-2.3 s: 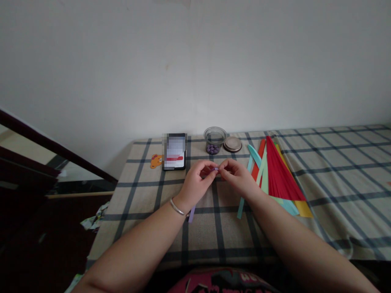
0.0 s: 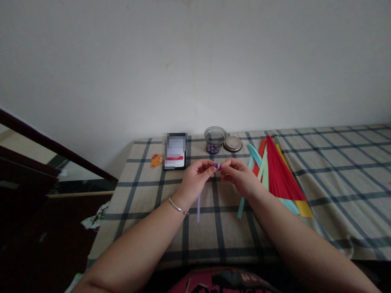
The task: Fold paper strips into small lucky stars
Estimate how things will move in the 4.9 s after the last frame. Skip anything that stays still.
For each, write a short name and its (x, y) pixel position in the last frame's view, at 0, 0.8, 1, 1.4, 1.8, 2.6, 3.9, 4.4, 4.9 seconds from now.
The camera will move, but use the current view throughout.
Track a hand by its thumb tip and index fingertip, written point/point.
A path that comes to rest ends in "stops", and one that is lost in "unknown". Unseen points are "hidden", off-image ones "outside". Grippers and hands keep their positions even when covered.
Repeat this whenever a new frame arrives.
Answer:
left hand: (217, 167)/(215, 164) (216, 166)/(212, 171) (215, 167)/(213, 170) (218, 172)/(219, 167) (216, 168)/(217, 164) (217, 168)/(218, 165) stops

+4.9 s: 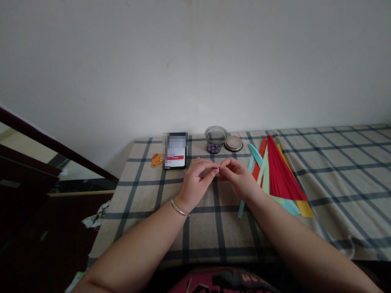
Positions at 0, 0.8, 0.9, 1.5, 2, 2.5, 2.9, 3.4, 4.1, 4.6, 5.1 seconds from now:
right hand: (219, 166)/(221, 169) (222, 166)/(217, 157) (223, 166)/(220, 157) (221, 168)/(221, 160) (222, 166)/(220, 168) stops

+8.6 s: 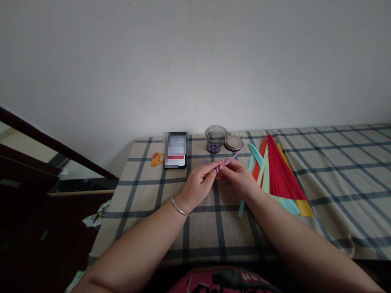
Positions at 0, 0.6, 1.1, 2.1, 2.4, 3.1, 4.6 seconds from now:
left hand: (217, 170)/(225, 161) (217, 170)/(218, 167) (217, 170)/(220, 164) (218, 168)/(221, 164) (217, 169)/(217, 165) (217, 168)/(218, 165) (218, 169)/(224, 162)

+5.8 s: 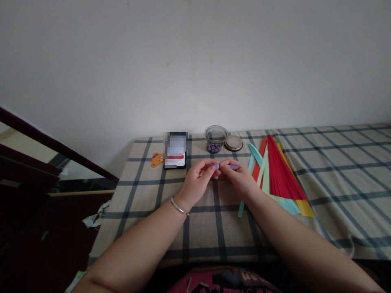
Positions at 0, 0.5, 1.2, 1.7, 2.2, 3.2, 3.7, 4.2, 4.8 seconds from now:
left hand: (216, 166)/(219, 163) (217, 167)/(222, 165) (218, 168)/(227, 166) (217, 170)/(222, 164) (215, 167)/(218, 163) (217, 169)/(224, 160) (214, 167)/(218, 163) (217, 170)/(219, 169) (219, 172)/(218, 166)

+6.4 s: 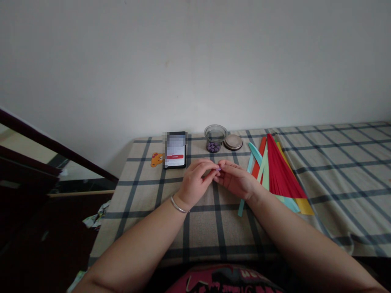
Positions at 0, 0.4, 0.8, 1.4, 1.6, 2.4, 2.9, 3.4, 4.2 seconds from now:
left hand: (217, 171)/(219, 169) (216, 170)/(218, 166) (214, 170)/(219, 164) (214, 168)/(213, 166) (214, 167)/(211, 165) (212, 170)/(215, 168) (213, 171)/(217, 163) stops

